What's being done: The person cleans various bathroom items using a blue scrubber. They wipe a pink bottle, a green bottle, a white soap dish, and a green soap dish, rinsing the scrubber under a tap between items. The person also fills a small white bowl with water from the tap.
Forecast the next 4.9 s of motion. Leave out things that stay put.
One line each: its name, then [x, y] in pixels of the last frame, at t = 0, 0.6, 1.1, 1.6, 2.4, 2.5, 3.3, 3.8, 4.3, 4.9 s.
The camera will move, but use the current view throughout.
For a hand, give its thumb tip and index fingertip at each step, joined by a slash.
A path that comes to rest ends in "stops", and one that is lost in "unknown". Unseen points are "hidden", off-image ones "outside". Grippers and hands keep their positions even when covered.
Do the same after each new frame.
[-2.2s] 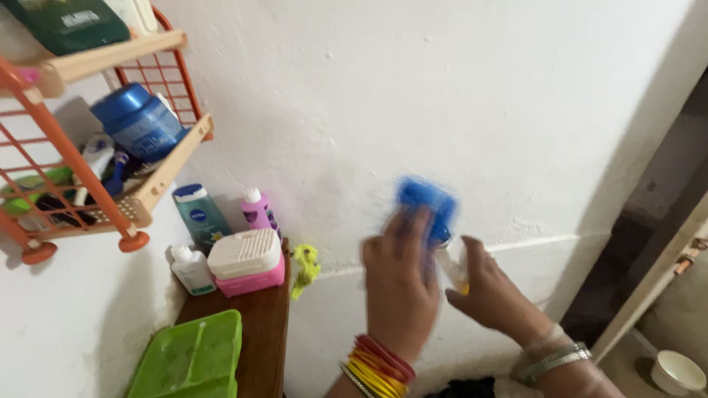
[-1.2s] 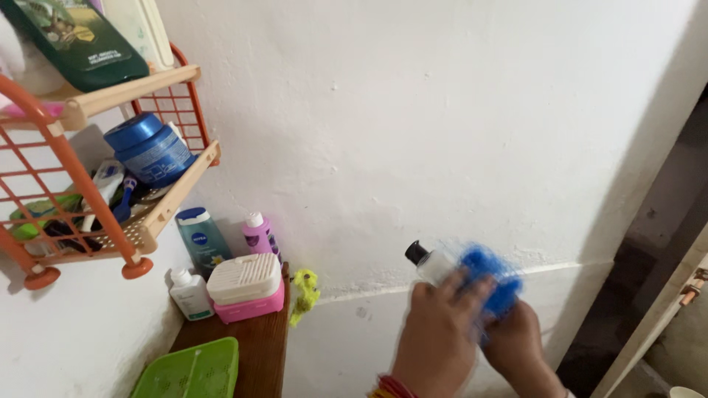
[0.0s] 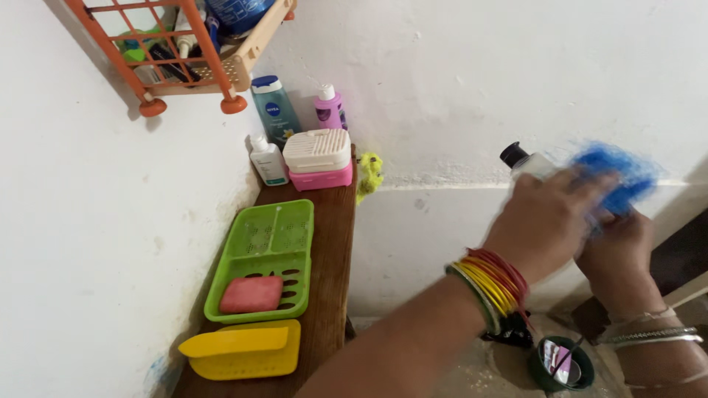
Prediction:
blue mesh scrubber: [611, 179] [612, 198] [596, 179] [596, 203] [491, 188] [520, 211] [591, 202] [640, 264] [632, 235] [536, 252]
clear bottle with black cap: [539, 171] [600, 162] [577, 221] [569, 224] [572, 218] [570, 214] [576, 261] [554, 229] [562, 217] [520, 242]
left hand: [576, 209]/[615, 170] [585, 231]/[618, 194] [561, 216]/[610, 181] [565, 237]/[620, 210] [501, 164]/[481, 144] [533, 186]/[513, 168] [600, 238]/[611, 194] [608, 276]/[649, 236] [615, 268]/[628, 223] [538, 273]/[531, 237]
right hand: [559, 221]/[591, 195] [622, 189]/[569, 188] [605, 204]/[559, 210] [588, 216]/[553, 222] [588, 222]/[559, 212] [591, 215]/[555, 214] [578, 237]/[551, 231] [571, 242]/[543, 234] [585, 241]/[554, 234] [520, 288]/[526, 277]

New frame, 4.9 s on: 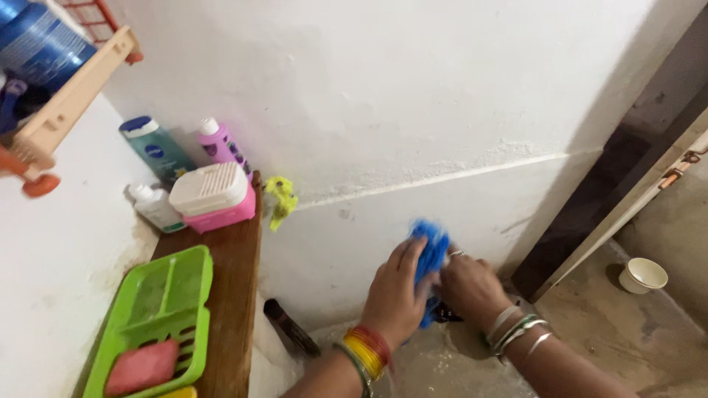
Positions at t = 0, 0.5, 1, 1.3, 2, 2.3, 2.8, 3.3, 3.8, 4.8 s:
blue mesh scrubber: [429, 252] [385, 238] [387, 238] [379, 231] [375, 227] [379, 226] [370, 212] [397, 221] [444, 242] [399, 241]
clear bottle with black cap: [421, 240] [397, 265] [397, 272] [402, 256] [397, 251] [403, 249] [407, 233] [419, 256] [412, 214] [432, 246]
left hand: [435, 273]/[423, 238] [387, 269]/[382, 231] [388, 260]/[379, 227] [385, 251]/[374, 219] [386, 250]/[376, 215] [387, 247]/[379, 212] [379, 239]/[371, 202] [418, 253]/[408, 213] [441, 274]/[441, 226] [402, 244]/[389, 217]
right hand: [432, 283]/[436, 270] [400, 279]/[406, 247] [394, 280]/[401, 245] [395, 266]/[408, 231] [407, 264]/[408, 229] [400, 264]/[413, 230] [409, 253]/[423, 236] [435, 234]/[416, 244] [446, 224]/[424, 234] [421, 262]/[428, 235]

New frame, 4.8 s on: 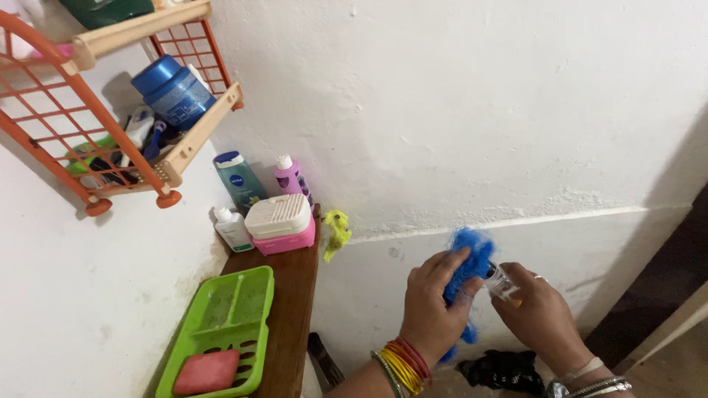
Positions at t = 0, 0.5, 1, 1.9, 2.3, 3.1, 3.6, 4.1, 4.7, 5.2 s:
blue mesh scrubber: [469, 271] [448, 274] [452, 270] [448, 276] [431, 254] [435, 250] [483, 264] [551, 321] [484, 269] [546, 313]
clear bottle with black cap: [501, 284] [478, 304] [486, 285] [482, 297] [502, 295] [506, 288] [517, 300] [504, 274] [520, 281] [501, 266]
left hand: [473, 274]/[460, 246] [453, 258]/[441, 242] [454, 257]/[437, 236] [445, 260]/[433, 245] [437, 259]/[421, 234] [454, 257]/[431, 224] [489, 294]/[482, 251] [523, 357]/[547, 321] [486, 297]/[477, 252] [516, 336]/[538, 302]
right hand: [487, 299]/[497, 272] [491, 311]/[480, 283] [504, 300]/[489, 272] [488, 307]/[479, 282] [523, 269]/[485, 285] [521, 260]/[491, 276] [520, 261]/[493, 280] [530, 271]/[505, 291] [528, 252]/[503, 264] [524, 255]/[491, 272]

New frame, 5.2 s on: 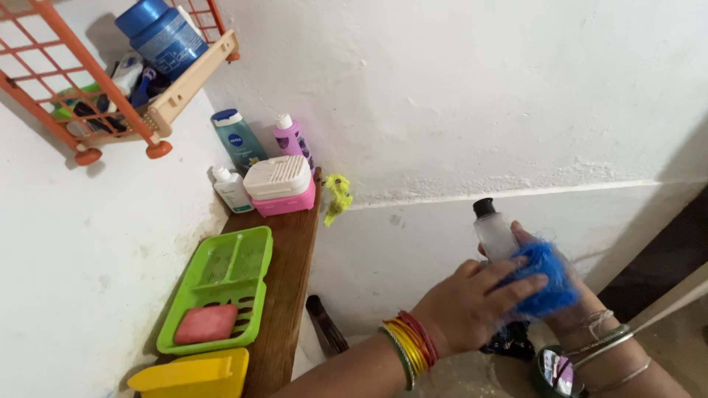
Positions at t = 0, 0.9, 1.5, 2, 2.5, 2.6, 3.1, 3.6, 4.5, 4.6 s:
blue mesh scrubber: [539, 282] [453, 271] [456, 273] [525, 290] [692, 309] outside hidden hidden outside outside
clear bottle with black cap: [497, 238] [509, 243] [512, 233] [496, 239] [646, 269] outside hidden hidden outside outside
left hand: [507, 305]/[531, 271] [439, 232]/[454, 244] [446, 234]/[462, 243] [498, 324]/[525, 282] [670, 342]/[696, 300] outside unknown
right hand: [520, 226]/[485, 244] [503, 240]/[519, 220] [504, 230]/[509, 208] [527, 242]/[501, 234] [687, 303]/[642, 295] outside unknown

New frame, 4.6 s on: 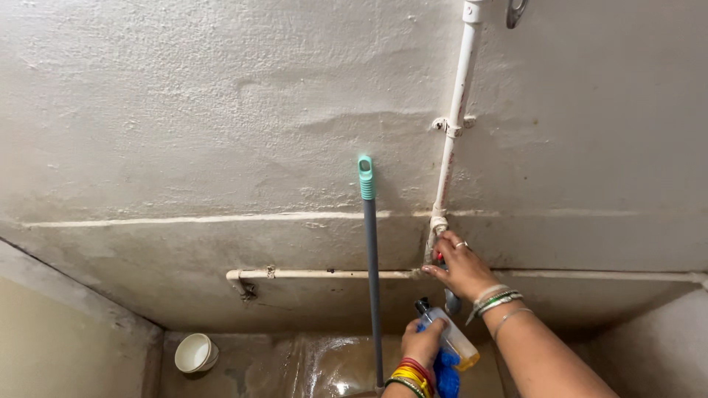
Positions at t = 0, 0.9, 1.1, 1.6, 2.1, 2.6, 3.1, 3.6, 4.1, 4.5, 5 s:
blue mesh scrubber: [445, 365] [458, 351] [439, 320] [421, 312] [377, 333] outside hidden hidden hidden hidden hidden
clear bottle with black cap: [449, 335] [465, 332] [459, 328] [441, 315] [371, 284] outside hidden hidden hidden hidden hidden
red tap handle: [439, 256] [449, 233] [456, 234] [450, 222] [509, 254] hidden hidden hidden hidden hidden hidden
left hand: [442, 323]/[427, 320] [466, 322]/[438, 312] [465, 321]/[438, 306] [449, 315]/[423, 298] [371, 284]/[344, 278] outside unknown
right hand: [425, 269]/[439, 254] [459, 246]/[468, 226] [453, 238]/[447, 224] [447, 225]/[453, 224] [382, 310]/[377, 273] outside unknown

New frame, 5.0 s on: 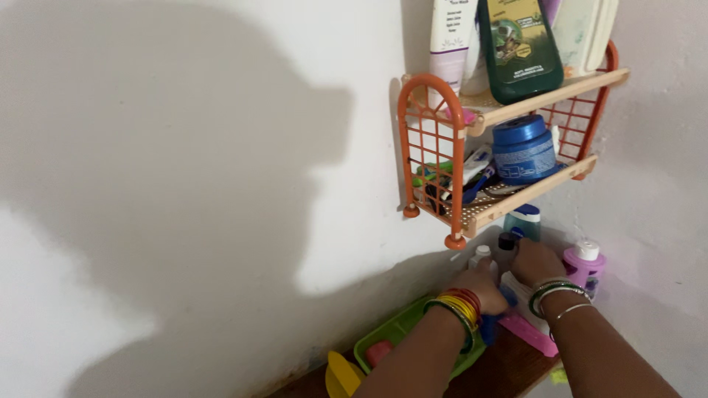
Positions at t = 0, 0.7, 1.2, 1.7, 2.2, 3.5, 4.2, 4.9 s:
blue mesh scrubber: [491, 321] [485, 324] [474, 311] [458, 298] [432, 306] outside hidden hidden
clear bottle with black cap: [506, 252] [509, 252] [514, 249] [512, 236] [512, 236] [512, 236] hidden hidden
small white bottle: [482, 268] [486, 269] [489, 271] [489, 252] [489, 252] [489, 252] hidden hidden
left hand: [511, 311]/[485, 258] [504, 316]/[476, 271] [490, 316]/[462, 272] [478, 291]/[463, 271] [447, 276]/[440, 262] outside unknown
right hand: [516, 257]/[521, 251] [524, 249]/[526, 249] [512, 245]/[514, 234] [482, 316]/[485, 290] [462, 365]/[477, 345] outside unknown

